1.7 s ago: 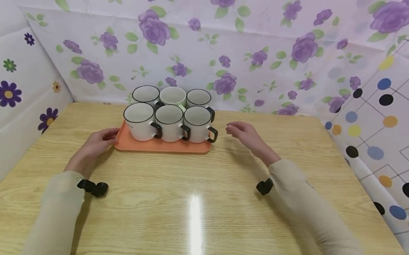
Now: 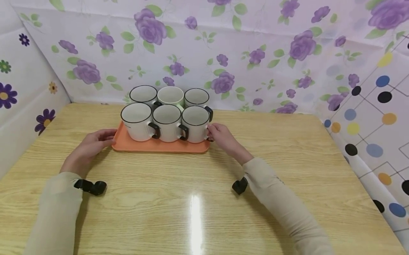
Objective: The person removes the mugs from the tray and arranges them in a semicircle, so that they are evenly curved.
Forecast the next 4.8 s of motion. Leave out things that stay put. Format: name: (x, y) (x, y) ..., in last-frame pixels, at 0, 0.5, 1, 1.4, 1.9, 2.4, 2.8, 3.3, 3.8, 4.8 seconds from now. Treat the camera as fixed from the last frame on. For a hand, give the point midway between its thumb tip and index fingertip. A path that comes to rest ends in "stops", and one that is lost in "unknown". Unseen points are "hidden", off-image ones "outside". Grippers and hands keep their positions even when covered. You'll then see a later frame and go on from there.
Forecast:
white mug with black rim and handle: (196, 125) (205, 117) (230, 91) (240, 98) (239, 106) stops
right hand: (206, 129) (220, 120) (244, 98) (251, 101) (249, 107) (248, 110) (245, 110) (247, 109) (247, 101) (187, 124)

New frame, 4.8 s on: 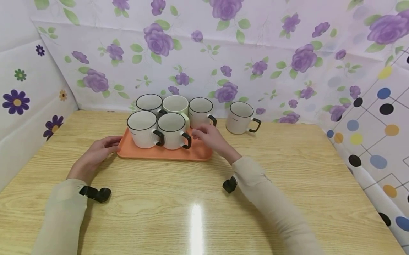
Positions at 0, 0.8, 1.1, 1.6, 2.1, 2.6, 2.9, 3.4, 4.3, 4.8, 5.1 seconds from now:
white mug with black rim and handle: (173, 131) (172, 131) (173, 131) (174, 132) (177, 131) (188, 118) (204, 107) (237, 88) (279, 98) (274, 112) (271, 117)
right hand: (191, 132) (180, 137) (183, 136) (186, 136) (192, 133) (205, 121) (220, 110) (250, 93) (289, 102) (284, 116) (280, 121)

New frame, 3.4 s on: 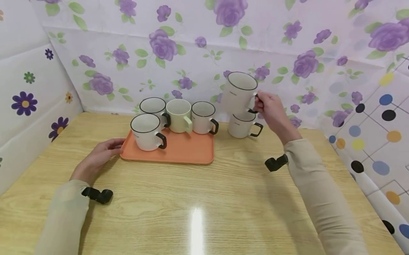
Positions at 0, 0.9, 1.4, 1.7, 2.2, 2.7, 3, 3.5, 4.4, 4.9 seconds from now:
white mug with black rim and handle: (239, 93) (280, 103) (275, 117) (273, 121) (266, 128) (263, 128) stops
right hand: (252, 97) (291, 107) (285, 121) (282, 125) (275, 131) (271, 132) (271, 133) (277, 124) (203, 126) (177, 130)

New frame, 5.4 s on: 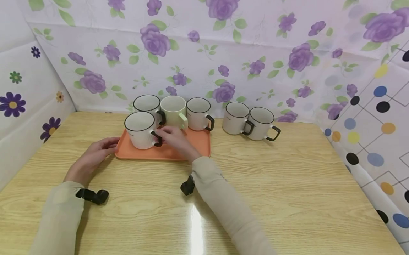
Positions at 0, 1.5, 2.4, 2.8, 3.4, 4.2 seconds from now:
wide white mug with black rim and handle: (141, 130) (153, 128) (237, 111) (272, 103) (300, 110) (292, 128)
right hand: (154, 133) (172, 129) (259, 111) (293, 106) (318, 114) (308, 131)

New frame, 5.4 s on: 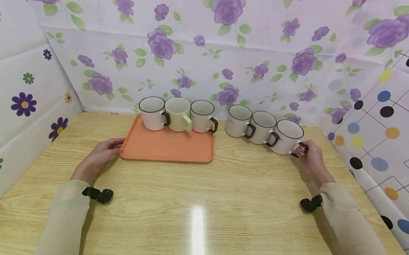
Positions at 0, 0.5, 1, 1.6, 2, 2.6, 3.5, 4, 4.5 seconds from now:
white mug with black rim and handle: (202, 116) (202, 116) (202, 116) (202, 116) (202, 116) (202, 116) (203, 117) (216, 118) (236, 132)
right hand: (299, 145) (296, 146) (293, 146) (295, 111) (240, 109) (210, 117) (210, 120) (227, 122) (251, 135)

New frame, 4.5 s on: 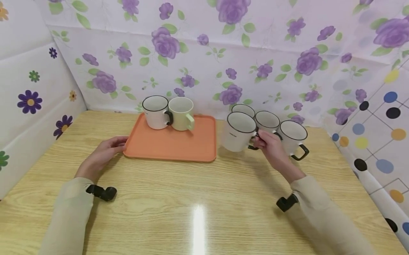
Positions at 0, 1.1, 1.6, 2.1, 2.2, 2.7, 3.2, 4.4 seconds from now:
white mug with black rim and handle: (239, 132) (282, 159) (289, 162) (292, 160) (293, 160) (292, 159) (295, 157) (295, 157)
right hand: (254, 135) (303, 164) (308, 167) unknown

